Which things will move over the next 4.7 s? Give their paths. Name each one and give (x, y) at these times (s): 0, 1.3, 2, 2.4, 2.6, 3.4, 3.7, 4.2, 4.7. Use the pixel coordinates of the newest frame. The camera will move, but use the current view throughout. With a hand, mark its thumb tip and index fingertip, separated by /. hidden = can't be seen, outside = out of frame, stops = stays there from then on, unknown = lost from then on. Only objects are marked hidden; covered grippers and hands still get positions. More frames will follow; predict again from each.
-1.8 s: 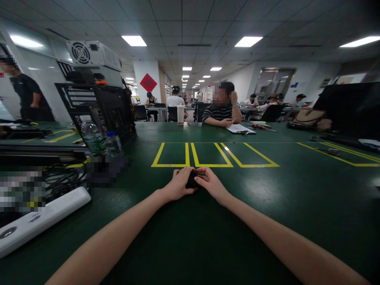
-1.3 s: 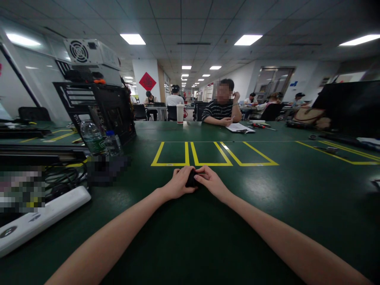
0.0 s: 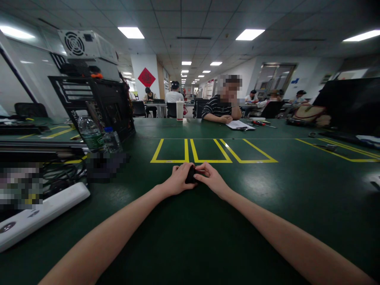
black computer mouse: (191, 174) (182, 186) (50, 239) (32, 244) (63, 222) (187, 171) stops
left hand: (196, 185)/(197, 168) (189, 201)/(190, 181) (60, 242)/(70, 221) (49, 245)/(55, 228) (76, 223)/(79, 209) (193, 180)/(193, 159) (193, 183)/(193, 160) stops
right hand: (197, 176)/(197, 170) (187, 189)/(189, 174) (195, 180)/(193, 177) (202, 179)/(199, 178) (201, 178)/(199, 178) (191, 170)/(189, 163) (191, 172)/(188, 166) stops

